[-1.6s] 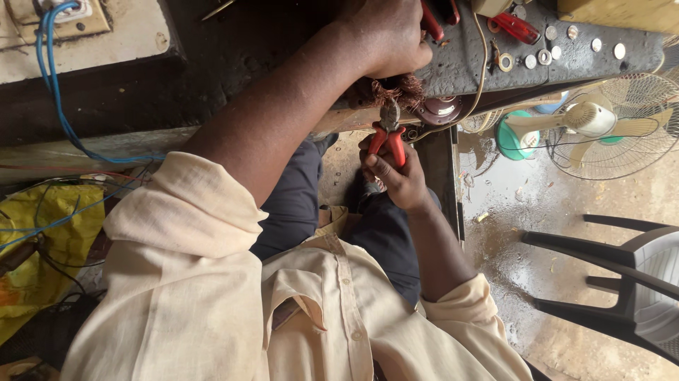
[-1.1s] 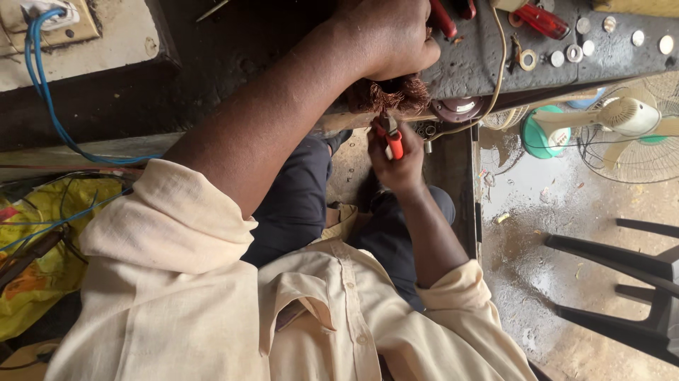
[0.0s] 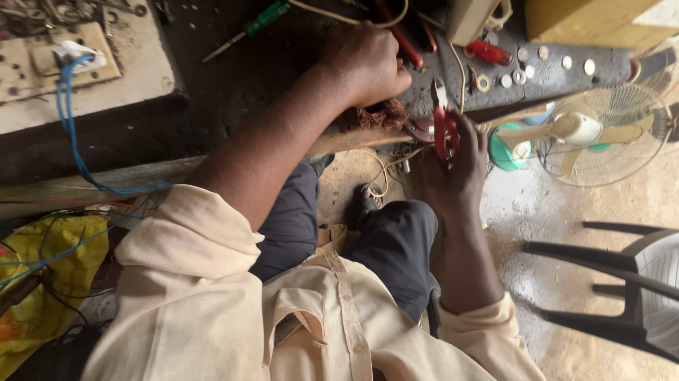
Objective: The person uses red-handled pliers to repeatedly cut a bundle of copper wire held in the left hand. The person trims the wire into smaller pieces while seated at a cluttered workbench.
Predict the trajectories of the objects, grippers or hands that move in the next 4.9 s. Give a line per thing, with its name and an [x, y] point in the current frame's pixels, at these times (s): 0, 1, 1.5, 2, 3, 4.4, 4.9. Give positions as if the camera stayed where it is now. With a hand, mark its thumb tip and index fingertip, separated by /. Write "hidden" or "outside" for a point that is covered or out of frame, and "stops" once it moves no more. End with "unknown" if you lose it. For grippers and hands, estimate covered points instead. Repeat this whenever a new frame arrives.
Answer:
red-handled cutting pliers: [442, 119] [418, 67] stops
copper wire winding bundle: [377, 106] [364, 110] [361, 112] [371, 110] [373, 113] [370, 115] [376, 107]
right hand: [433, 155]/[449, 118] [376, 126]/[376, 119] [386, 122]/[388, 118] [383, 160]/[406, 143] [346, 159]/[366, 126] [385, 125]/[396, 123] [411, 145]/[427, 124]

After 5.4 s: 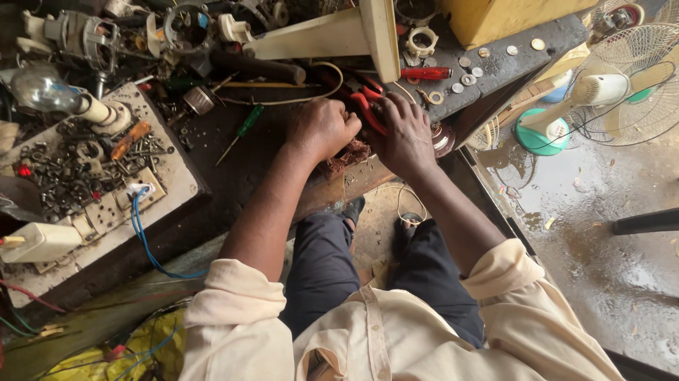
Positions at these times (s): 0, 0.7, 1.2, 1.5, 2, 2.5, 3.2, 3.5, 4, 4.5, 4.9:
red-handled cutting pliers: [370, 106] [388, 245] [403, 249] [421, 249] [417, 252] [415, 248] [389, 204] [388, 188] [387, 181] [388, 179] [378, 180]
right hand: [367, 133]/[380, 98] [385, 264]/[381, 245] [396, 271]/[396, 258] [415, 266]/[413, 259] [411, 268]/[408, 259] [410, 263]/[407, 256] [385, 233]/[382, 218] [378, 216]/[375, 200] [375, 207]/[378, 200] [373, 195]/[376, 192] [357, 200]/[358, 198]

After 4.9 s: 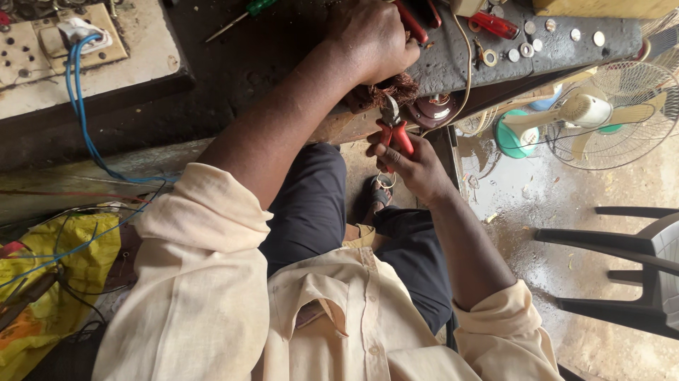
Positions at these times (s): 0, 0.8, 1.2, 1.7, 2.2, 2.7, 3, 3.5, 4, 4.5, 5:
red-handled cutting pliers: [394, 131] [382, 142] [379, 144] [387, 136] [393, 166] [395, 137] [394, 134] [387, 138] [391, 136] [388, 135] [384, 142]
copper wire winding bundle: [384, 87] [373, 97] [375, 96] [378, 91] [383, 86] [380, 89] [381, 88] [379, 92] [378, 92] [374, 91] [372, 98]
left hand: [409, 42]/[389, 38] [405, 48]/[409, 38] [399, 46]/[404, 37] [407, 47]/[379, 56] [407, 39]/[380, 53] [404, 38]/[379, 53] [403, 39]/[380, 52] [402, 41]/[376, 54] [402, 42]/[374, 54] [406, 47]/[379, 49] [401, 65]/[375, 67]
right hand: [378, 148]/[373, 145] [369, 152]/[366, 139] [364, 151]/[364, 136] [381, 148]/[366, 138] [389, 184]/[384, 179] [391, 158]/[387, 149] [392, 153]/[389, 151] [384, 155]/[375, 133] [383, 152]/[371, 146] [373, 154]/[370, 147] [368, 156]/[371, 145]

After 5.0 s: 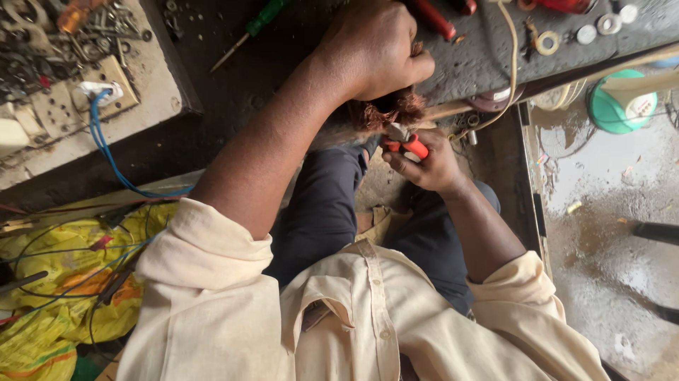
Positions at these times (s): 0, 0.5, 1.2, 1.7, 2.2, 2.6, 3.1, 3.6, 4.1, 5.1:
red-handled cutting pliers: [405, 143] [406, 135] [399, 135] [418, 144] [421, 169] [419, 155] [422, 152] [424, 149] [416, 138] [399, 136]
copper wire winding bundle: [386, 102] [394, 85] [392, 82] [390, 89] [405, 89] [412, 100] [415, 100] [414, 101] [404, 88] [391, 75]
left hand: [419, 61]/[388, 67] [428, 43]/[395, 49] [423, 35]/[391, 47] [424, 35]/[393, 46] [428, 25]/[405, 44] [440, 36]/[415, 46] [441, 39]/[415, 42] [437, 33]/[414, 43] [434, 35]/[407, 42] [425, 30]/[402, 48]
right hand: [388, 159]/[391, 146] [389, 154]/[389, 141] [389, 147]/[383, 136] [404, 162]/[400, 144] [413, 192]/[413, 182] [406, 177]/[409, 159] [411, 175]/[415, 164] [411, 168]/[416, 157] [399, 149]/[397, 139] [376, 144]/[372, 136]

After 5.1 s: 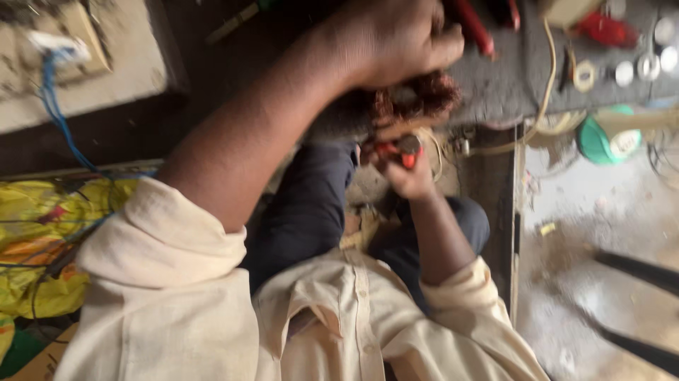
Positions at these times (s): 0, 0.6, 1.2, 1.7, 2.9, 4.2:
red-handled cutting pliers: [403, 151] [427, 216] [400, 196] [450, 180] [520, 121] [396, 204]
copper wire winding bundle: [414, 89] [418, 93] [428, 97] [427, 81] [434, 100] [434, 111]
left hand: [463, 48]/[432, 62] [483, 61]/[444, 48] [406, 133]/[422, 113] [427, 147]/[423, 119] [414, 159]/[448, 130] [416, 150]/[450, 121]
right hand: [378, 156]/[374, 146] [406, 212]/[418, 198] [412, 163]/[430, 145] [435, 139]/[455, 127] [451, 133]/[475, 110] [387, 233]/[387, 217]

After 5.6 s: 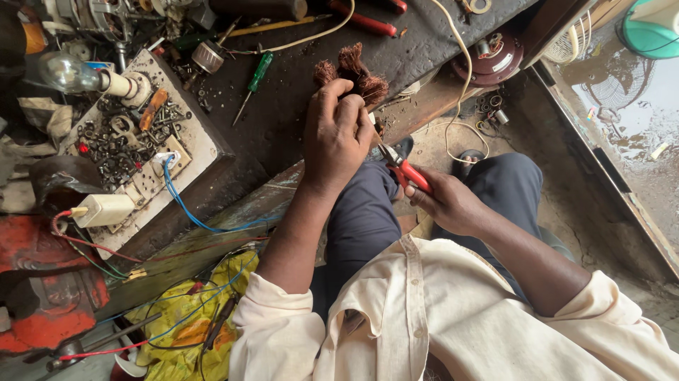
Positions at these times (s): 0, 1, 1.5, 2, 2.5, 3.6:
red-handled cutting pliers: [403, 170] [392, 145] [383, 136] [383, 132] [380, 129] [387, 129]
left hand: [365, 107]/[359, 100] [359, 117]/[353, 77] [351, 114]/[351, 73] [350, 112]/[349, 73] [354, 114]/[345, 73] [364, 122]/[351, 81]
right hand: [404, 192]/[403, 172] [393, 171]/[392, 145] [384, 162]/[388, 129] [385, 157]/[388, 131] [383, 153]/[383, 139] [387, 157]/[384, 146]

